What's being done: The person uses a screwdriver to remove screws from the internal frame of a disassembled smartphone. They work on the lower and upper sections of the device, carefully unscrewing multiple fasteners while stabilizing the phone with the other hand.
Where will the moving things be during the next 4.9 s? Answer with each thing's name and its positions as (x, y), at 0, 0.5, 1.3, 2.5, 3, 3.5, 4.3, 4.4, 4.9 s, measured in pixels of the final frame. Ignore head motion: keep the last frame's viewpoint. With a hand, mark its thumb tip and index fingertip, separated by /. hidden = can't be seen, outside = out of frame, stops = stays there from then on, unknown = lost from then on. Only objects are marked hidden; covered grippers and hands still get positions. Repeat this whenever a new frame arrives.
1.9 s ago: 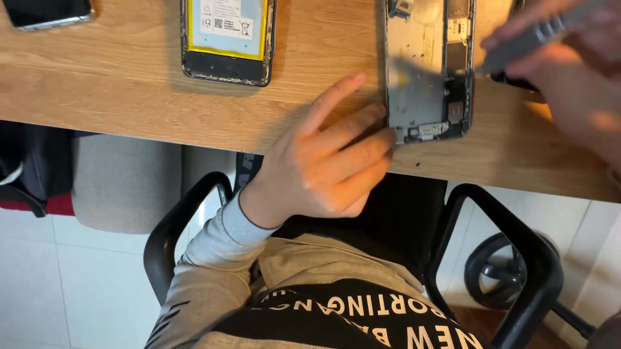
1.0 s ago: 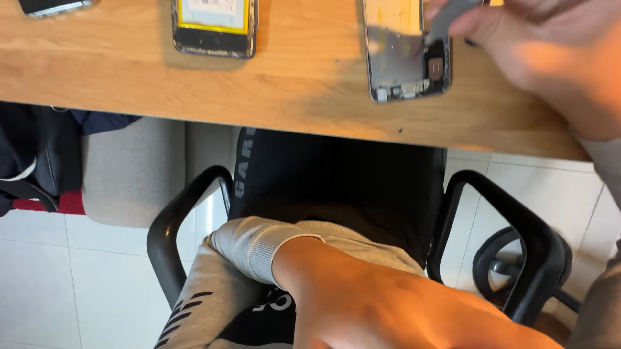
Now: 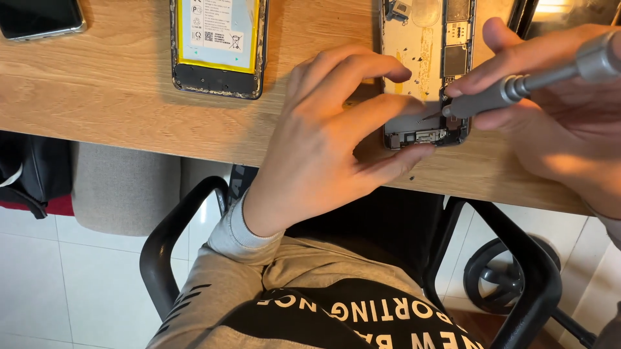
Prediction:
silver precision screwdriver: (519, 87) (521, 96) (528, 93) (525, 104) (560, 92) (549, 92) (557, 105) (557, 105) (555, 112)
left hand: (431, 146)/(416, 115) (413, 116)/(407, 122) (419, 116)/(412, 109) (414, 117)/(412, 119) (409, 109)/(420, 110) (430, 115)/(426, 120) (428, 118)/(423, 127) stops
right hand: (475, 105)/(478, 88) (472, 94)/(481, 101) (486, 95)/(494, 87) (484, 104)/(493, 100) (515, 99)/(512, 85) (510, 90)/(507, 88) (519, 105)/(515, 97) (517, 106)/(514, 98) (511, 120)/(511, 107)

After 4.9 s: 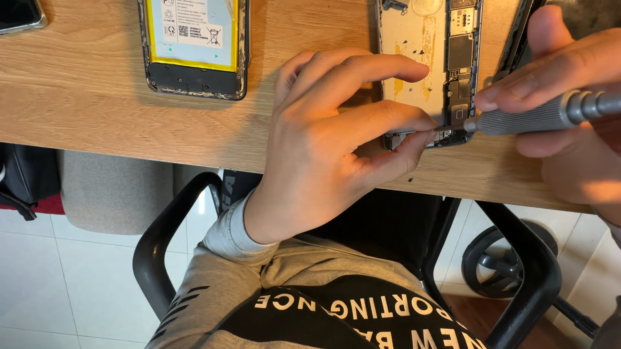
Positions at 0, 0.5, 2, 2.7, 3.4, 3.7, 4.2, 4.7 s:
silver precision screwdriver: (569, 109) (566, 113) (497, 151) (493, 168) (491, 170) (485, 175) (492, 175) (491, 154)
left hand: (434, 119)/(427, 129) (432, 121)/(421, 128) (404, 158)/(399, 133) (411, 156)/(399, 137) (416, 135)/(398, 137) (417, 132)/(394, 140) (416, 136)/(397, 139) (413, 137)/(399, 139)
right hand: (519, 117)/(520, 102) (514, 114)/(521, 106) (566, 140)/(466, 149) (527, 201)/(467, 146) (516, 192)/(463, 147) (555, 191)/(450, 162) (537, 200)/(444, 154) (545, 167)/(459, 141)

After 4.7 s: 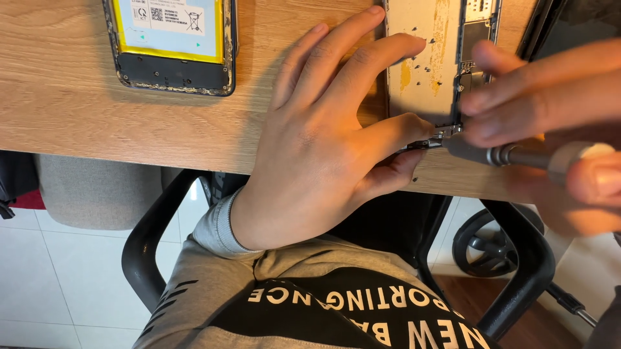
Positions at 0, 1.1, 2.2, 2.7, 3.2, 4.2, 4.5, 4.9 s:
silver precision screwdriver: (512, 155) (514, 155) (513, 142) (561, 89) (561, 80) (556, 128) (554, 129) (557, 138)
left hand: (424, 134)/(409, 137) (424, 139)/(404, 137) (421, 135)/(399, 140) (425, 138)/(401, 132) (422, 139)/(399, 130) (439, 135)/(425, 144) (434, 133)/(420, 146) (442, 138)/(425, 148)
right hand: (578, 174)/(474, 138) (559, 178)/(476, 133) (569, 147)/(478, 133) (525, 96)/(518, 85) (516, 84)/(519, 73) (499, 120)/(513, 125) (496, 125)/(507, 129) (502, 139)/(517, 133)

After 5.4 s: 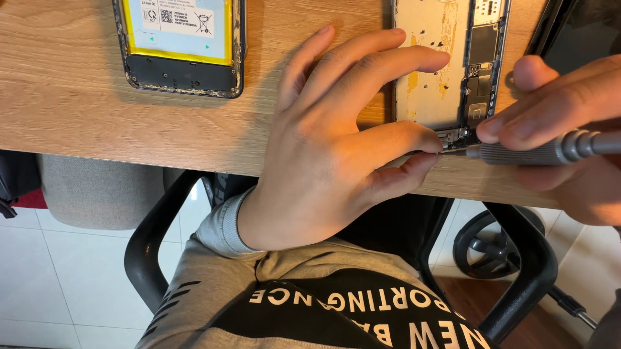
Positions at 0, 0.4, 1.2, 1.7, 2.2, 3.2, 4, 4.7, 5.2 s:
silver precision screwdriver: (567, 146) (558, 150) (521, 152) (519, 167) (517, 176) (517, 164) (522, 172) (540, 164) (547, 135)
left hand: (439, 135)/(425, 152) (440, 132)/(424, 154) (413, 147)/(403, 134) (413, 141)/(401, 143) (415, 139)/(402, 144) (415, 134)/(400, 145) (409, 134)/(396, 146) (416, 127)/(404, 141) (406, 143)/(406, 122)
right hand: (512, 137)/(521, 141) (506, 131)/(510, 142) (575, 138)/(485, 149) (523, 172)/(476, 159) (539, 183)/(472, 167) (509, 153)/(479, 153) (503, 174)/(483, 153) (544, 192)/(516, 175) (558, 108)/(499, 117)

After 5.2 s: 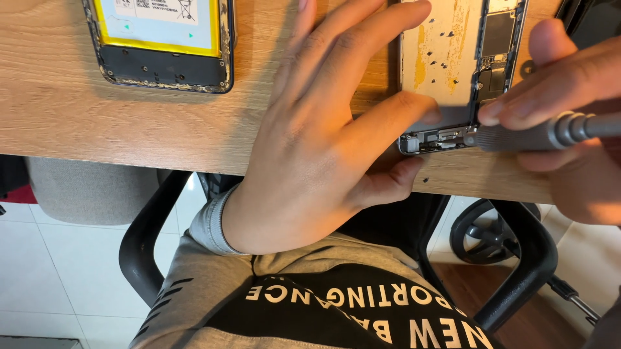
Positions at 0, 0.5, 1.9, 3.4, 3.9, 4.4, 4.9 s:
silver precision screwdriver: (565, 130) (525, 118) (565, 145) (522, 148) (512, 158) (514, 149) (508, 170)
left hand: (414, 141)/(415, 119) (408, 137)/(396, 129) (416, 124)/(399, 136) (406, 122)/(386, 129) (409, 125)/(394, 130) (404, 126)/(392, 131) (410, 133)/(389, 131)
right hand: (581, 101)/(511, 110) (498, 101)/(495, 111) (543, 129)/(531, 130) (515, 127)/(481, 136) (507, 171)/(489, 150) (520, 168)/(517, 134) (484, 181)/(493, 144)

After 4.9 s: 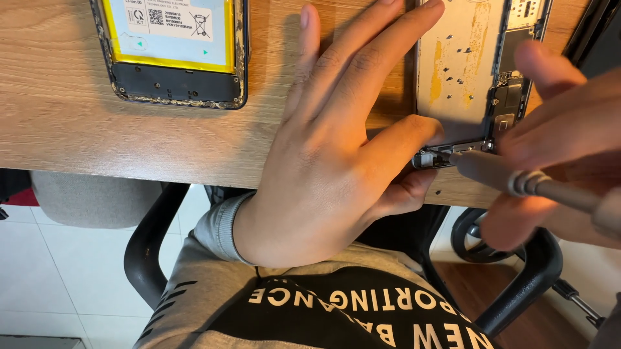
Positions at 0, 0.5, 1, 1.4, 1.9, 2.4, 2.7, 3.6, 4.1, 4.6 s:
silver precision screwdriver: (526, 182) (522, 173) (571, 117) (602, 15) (580, 53) (590, 101) (588, 113) (579, 122) (587, 122) (585, 128)
left hand: (426, 145)/(407, 144) (421, 148)/(406, 150) (423, 162)/(430, 122) (453, 173)/(435, 119) (432, 129)/(437, 143) (460, 127)/(450, 134) (462, 130)/(445, 151) (461, 128)/(441, 156) (464, 127)/(445, 153) (470, 136)/(450, 148)
right hand: (500, 193)/(510, 156) (516, 186)/(502, 160) (527, 142)/(539, 125) (574, 56)/(559, 50) (529, 75)/(545, 46) (535, 110)/(546, 86) (542, 122)/(554, 95) (531, 119)/(539, 103) (532, 105)/(558, 106) (529, 109)/(546, 110)

